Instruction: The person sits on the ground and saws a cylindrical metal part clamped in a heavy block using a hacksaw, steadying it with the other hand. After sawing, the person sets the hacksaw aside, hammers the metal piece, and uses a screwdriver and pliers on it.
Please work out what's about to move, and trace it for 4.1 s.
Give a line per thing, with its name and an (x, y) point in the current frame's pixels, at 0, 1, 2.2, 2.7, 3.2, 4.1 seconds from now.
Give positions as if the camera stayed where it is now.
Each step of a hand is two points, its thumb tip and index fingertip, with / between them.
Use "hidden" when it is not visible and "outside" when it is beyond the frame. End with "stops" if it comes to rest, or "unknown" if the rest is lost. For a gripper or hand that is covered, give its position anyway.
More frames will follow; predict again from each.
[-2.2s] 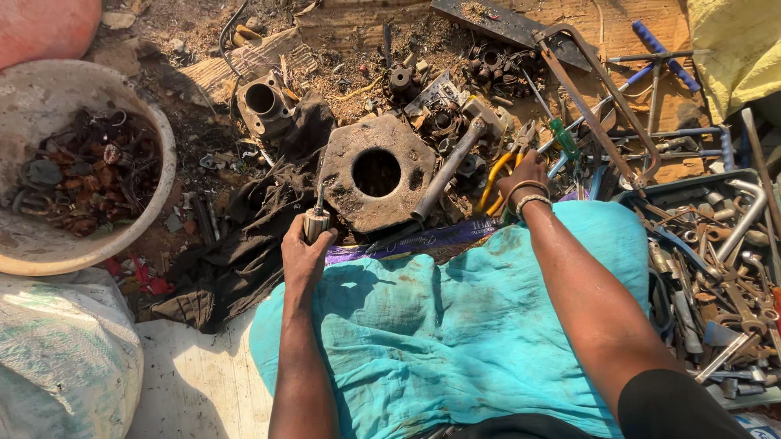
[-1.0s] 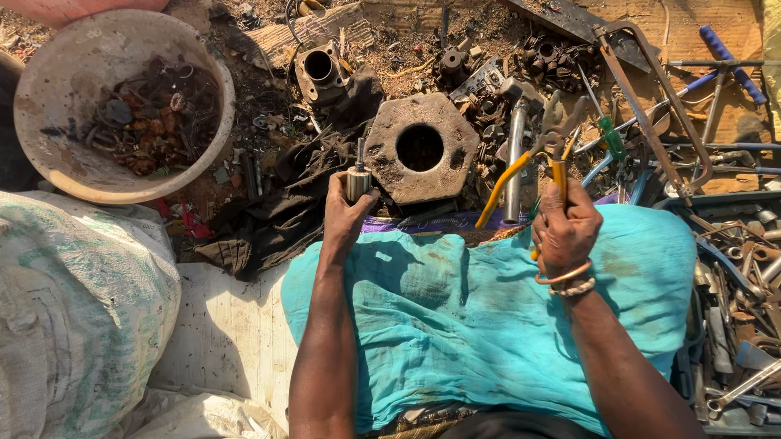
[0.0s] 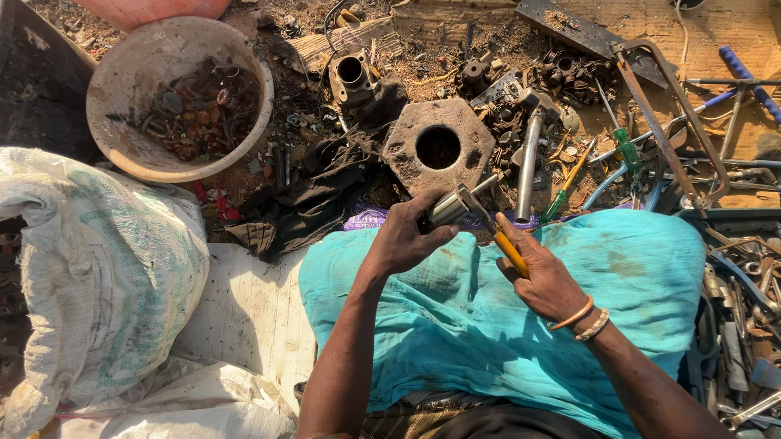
cylindrical metal rotor with shaft: (449, 209) (582, 117) (500, 106) hidden hidden (468, 176)
yellow-handled pliers: (498, 235) (618, 175) (552, 123) (714, 83) (619, 140) (519, 201)
left hand: (459, 231)/(449, 192) (571, 210)/(551, 203) (318, 180)/(323, 176) (320, 179)/(325, 177) (324, 175)/(328, 173) (443, 195)/(442, 180)
right hand: (498, 267)/(497, 217) (578, 203)/(597, 175) (588, 144)/(584, 85) (628, 112)/(654, 48) unknown

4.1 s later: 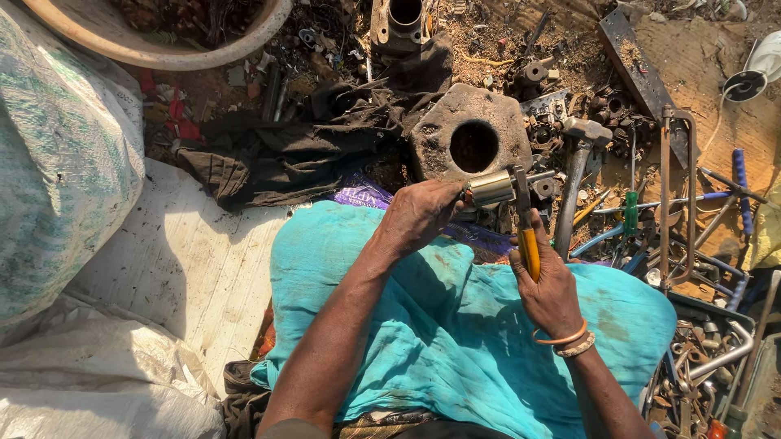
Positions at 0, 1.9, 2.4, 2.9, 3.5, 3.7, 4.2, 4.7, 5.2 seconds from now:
cylindrical metal rotor with shaft: (491, 189) (571, 125) (704, 81) (593, 141) (495, 193) (480, 193) (444, 153) (464, 155) (464, 155)
yellow-handled pliers: (527, 232) (617, 168) (710, 164) (605, 212) (518, 251) (510, 248) (494, 250) (522, 232) (507, 232)
left hand: (462, 202)/(467, 185) (346, 116)/(359, 116) (350, 116)/(356, 116) (375, 121)/(376, 115) (441, 172)/(467, 188) (461, 208)/(465, 188) (426, 171)/(421, 146) (519, 311)/(501, 293) (497, 317)/(494, 287)
right hand: (510, 259)/(530, 225) (640, 202)/(654, 152) (659, 201)/(702, 148) unknown

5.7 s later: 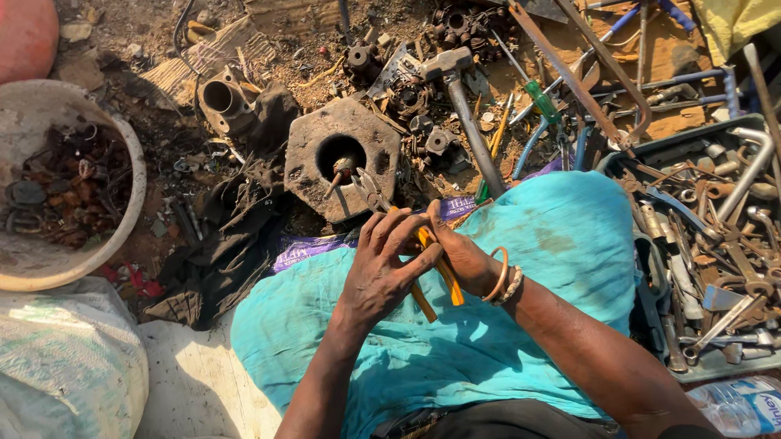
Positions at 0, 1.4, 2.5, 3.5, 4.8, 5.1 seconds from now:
yellow-handled pliers: (405, 238) (392, 168) (367, 168) (386, 167) (393, 163) (391, 160)
rusty hacksaw: (586, 63) (581, 35) (414, 149) (437, 146) (396, 97) (440, 159)
left hand: (420, 260)/(432, 245) (406, 133)/(395, 126) (408, 136)/(419, 116) (402, 141)/(395, 124) (404, 149)/(394, 127) (402, 143)/(391, 125)
right hand: (424, 222)/(388, 245) (598, 97)/(618, 102) (472, 202)/(516, 150) (491, 201)/(482, 190) (453, 153)/(449, 135) (476, 185)/(470, 165)

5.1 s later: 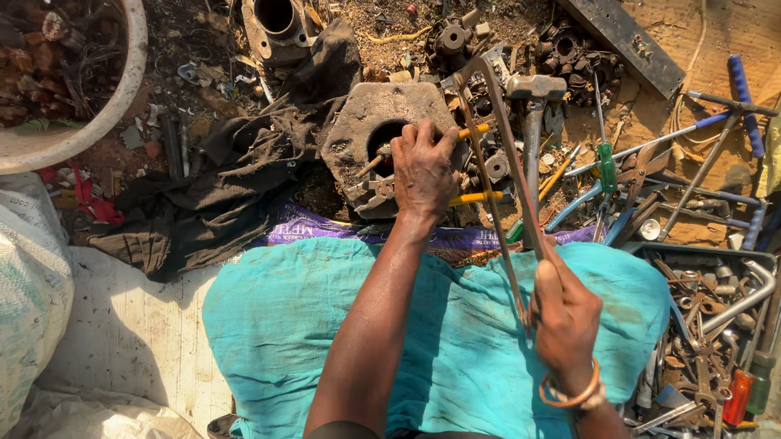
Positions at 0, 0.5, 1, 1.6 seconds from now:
rusty hacksaw: (503, 195) (485, 129) (486, 113) (506, 192)
right hand: (534, 240)/(529, 213) (529, 215)/(527, 189) (518, 184)/(513, 160) (537, 231)/(530, 204)

